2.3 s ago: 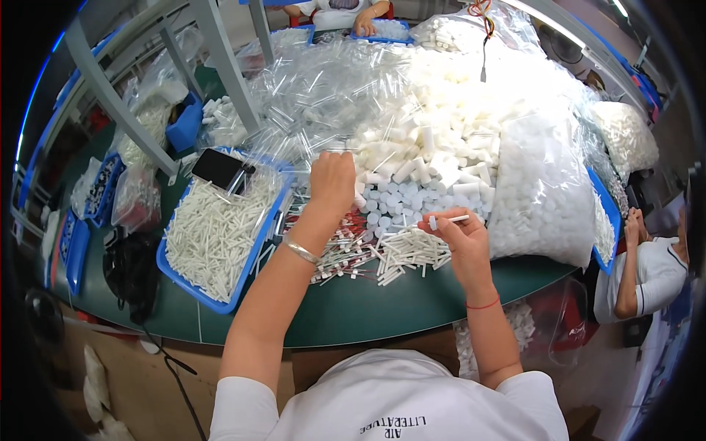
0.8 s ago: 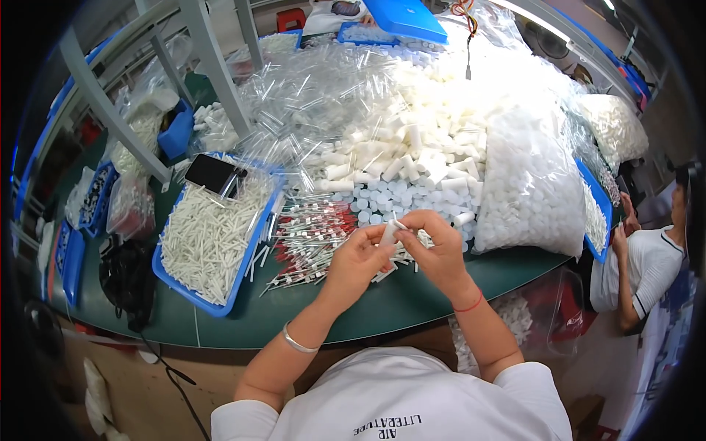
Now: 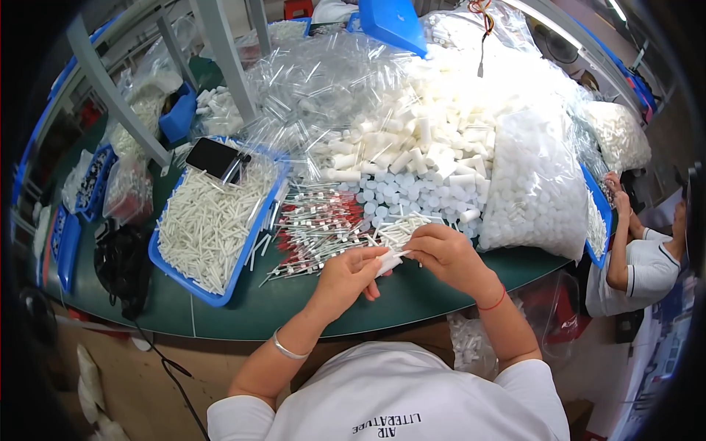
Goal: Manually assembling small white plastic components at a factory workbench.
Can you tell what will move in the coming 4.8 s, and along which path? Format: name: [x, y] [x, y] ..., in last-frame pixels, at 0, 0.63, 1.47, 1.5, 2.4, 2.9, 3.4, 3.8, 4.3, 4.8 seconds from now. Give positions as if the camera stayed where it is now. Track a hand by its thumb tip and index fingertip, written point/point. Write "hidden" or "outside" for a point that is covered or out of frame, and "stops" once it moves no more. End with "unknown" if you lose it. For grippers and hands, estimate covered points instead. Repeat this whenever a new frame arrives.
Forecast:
white plastic cylinder: [387, 261] [409, 247] [392, 273] [393, 275] [390, 290] [399, 299] [466, 337] hidden hidden hidden
pile of red and white wired parts: [316, 227] [316, 227] [316, 227] [316, 227] [316, 227] [316, 227] [316, 227] [316, 227] [322, 223] [319, 213]
left hand: [379, 263]/[384, 251] [381, 269]/[382, 243] [396, 276]/[390, 286] [395, 273]/[392, 289] [384, 273]/[392, 297] [395, 271]/[407, 304] [416, 312]/[418, 310] [366, 287]/[368, 263] [334, 256]/[331, 217] [340, 251]/[332, 206]
right hand: [413, 258]/[407, 252] [413, 259]/[408, 240] [397, 297]/[389, 254] [398, 295]/[389, 257] [396, 283]/[367, 269] [406, 318]/[409, 271] [455, 352]/[472, 322] [475, 346]/[491, 323] [353, 265]/[351, 251] [354, 235]/[353, 229]

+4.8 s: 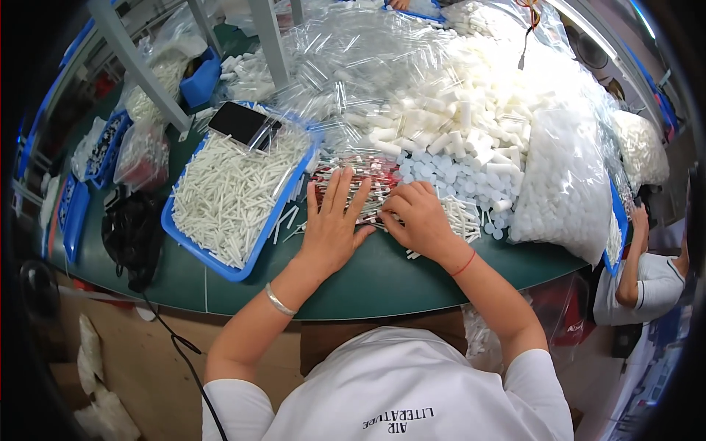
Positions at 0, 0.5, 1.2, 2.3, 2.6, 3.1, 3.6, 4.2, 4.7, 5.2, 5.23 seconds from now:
thin white stem with wire: hidden hidden hidden [439, 229] [437, 230] [435, 236] [475, 213] [483, 206] [477, 216] [466, 218] [466, 218]
left hand: [369, 230]/[367, 181] [358, 250]/[357, 214] [371, 255]/[374, 247] [425, 235]/[432, 223] [425, 234]/[427, 225] [426, 243]/[426, 236] [419, 179]/[424, 166] [441, 214]/[443, 198] [436, 218]/[435, 194] [438, 225]/[438, 211] [438, 226]/[438, 211]
right hand: [387, 214]/[387, 207] [389, 205]/[388, 199] [392, 200]/[390, 192] [451, 234]/[454, 229] [451, 236]/[452, 231] [442, 244]/[440, 226] [471, 217]/[476, 210] [475, 209]/[474, 202] [466, 221]/[468, 211] [452, 223]/[454, 215] [452, 222]/[453, 215]

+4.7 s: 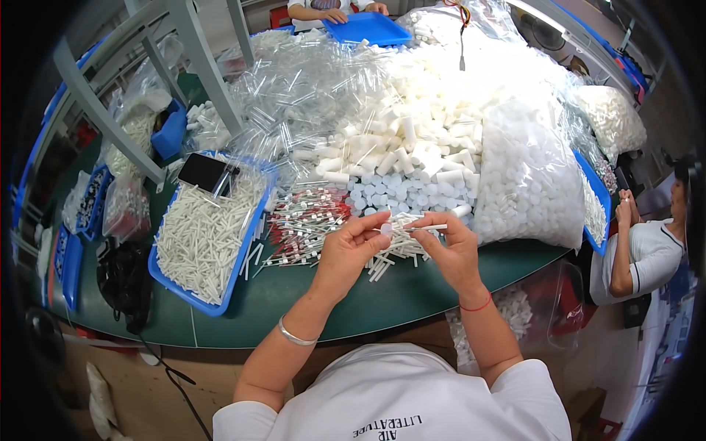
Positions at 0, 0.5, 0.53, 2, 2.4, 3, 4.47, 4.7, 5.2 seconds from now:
thin white stem with wire: [428, 228] [418, 232] [418, 231] [392, 218] [390, 224] hidden hidden hidden hidden
white plastic cylinder: hidden hidden hidden [381, 231] [382, 233] [377, 234] [403, 214] [404, 232] [395, 258]
left hand: [386, 237]/[385, 214] [391, 243]/[391, 229] [392, 244]/[391, 229] [379, 222]/[383, 215] [383, 235]/[388, 223] [375, 243]/[372, 223] [384, 226]/[385, 208] [387, 235]/[384, 225] [397, 256]/[394, 266]
right hand: [418, 234]/[418, 225] [404, 239]/[405, 230] [404, 238]/[405, 231] [401, 225]/[398, 214] [399, 233]/[396, 223] [397, 250]/[383, 232] [408, 224]/[409, 203] [409, 241]/[405, 224] [400, 268]/[394, 235]

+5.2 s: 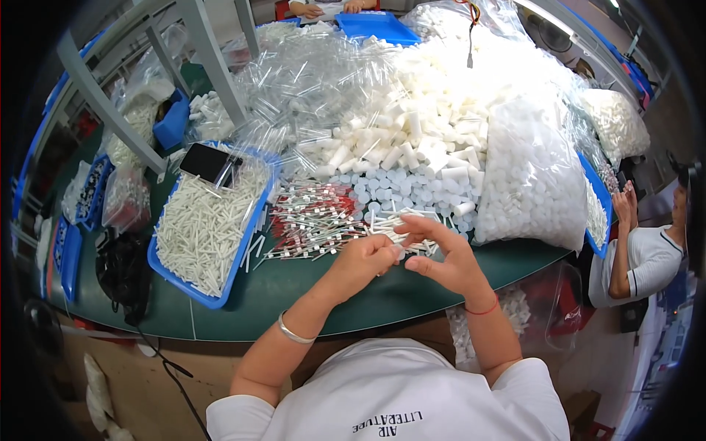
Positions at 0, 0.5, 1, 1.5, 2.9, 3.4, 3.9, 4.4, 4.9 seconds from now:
translucent round cap: hidden hidden hidden [436, 309] [429, 316] [427, 315] [429, 315] [431, 321] [437, 334]
white plastic cylinder: [398, 254] [397, 267] [392, 278] [441, 321] [437, 327] [429, 329] [431, 329] [429, 336] [433, 348]
left hand: [400, 252]/[397, 262] [394, 256]/[395, 279] [381, 265]/[386, 294] [423, 295]/[448, 309] [423, 319]/[433, 318] [422, 317]/[431, 320] [426, 323]/[431, 330] [426, 320]/[435, 327] [434, 335]/[436, 348]
right hand: [403, 264]/[399, 231] [400, 269]/[374, 249] [388, 283]/[368, 266] [442, 329]/[458, 291] [430, 324]/[427, 328] [435, 319]/[425, 329] [442, 317]/[426, 338] [439, 344]/[446, 322] [427, 361]/[443, 330]

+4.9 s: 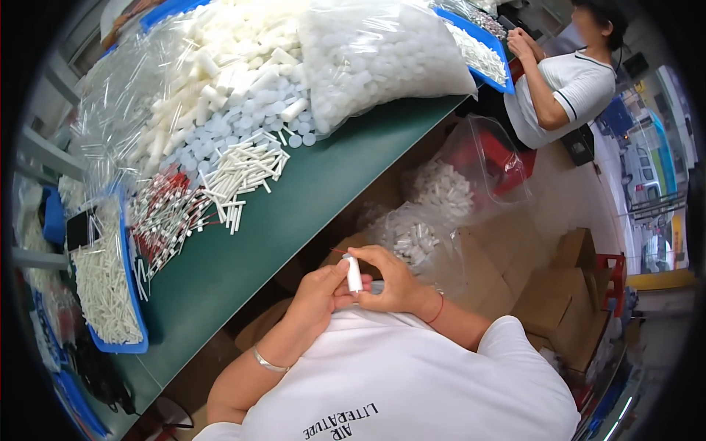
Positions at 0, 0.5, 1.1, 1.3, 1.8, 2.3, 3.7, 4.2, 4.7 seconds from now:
thin white stem with wire: hidden hidden hidden hidden hidden [246, 206] [240, 215] [247, 207] [266, 169]
left hand: [344, 261]/[359, 271] [288, 413]/[325, 408] outside [204, 439]/[239, 440] [250, 223]/[243, 218] [237, 221]/[238, 213] [238, 225]/[237, 217] [241, 216]/[240, 211] [233, 156]/[227, 144]
right hand: [358, 291]/[352, 250] [409, 244]/[409, 224] [197, 235]/[192, 232] [190, 232]/[183, 228] [256, 166]/[250, 161] [263, 204]/[259, 198] [248, 218]/[232, 208] [257, 204]/[226, 185] [267, 170]/[262, 167]

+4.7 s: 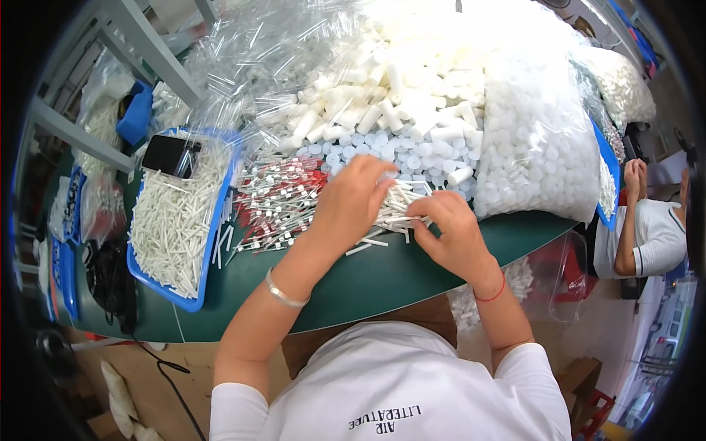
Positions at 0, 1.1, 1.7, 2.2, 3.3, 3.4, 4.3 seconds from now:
thin white stem with wire: [417, 218] [427, 224] [416, 239] [404, 240] [433, 185] [414, 183] [386, 188]
translucent round cap: [388, 176] [374, 219] [368, 231] [376, 243] [417, 195] [425, 188] hidden
left hand: [390, 186]/[388, 170] [375, 232]/[381, 207] [368, 243]/[371, 214] [374, 252]/[370, 213] [349, 121]/[341, 100] [351, 121]/[345, 101] [380, 209]/[375, 195]
right hand: [417, 219]/[416, 215] [413, 228]/[412, 215] [406, 242]/[403, 236] [387, 250]/[388, 239] [426, 188]/[418, 187] [434, 180]/[424, 179] [390, 199]/[390, 186]

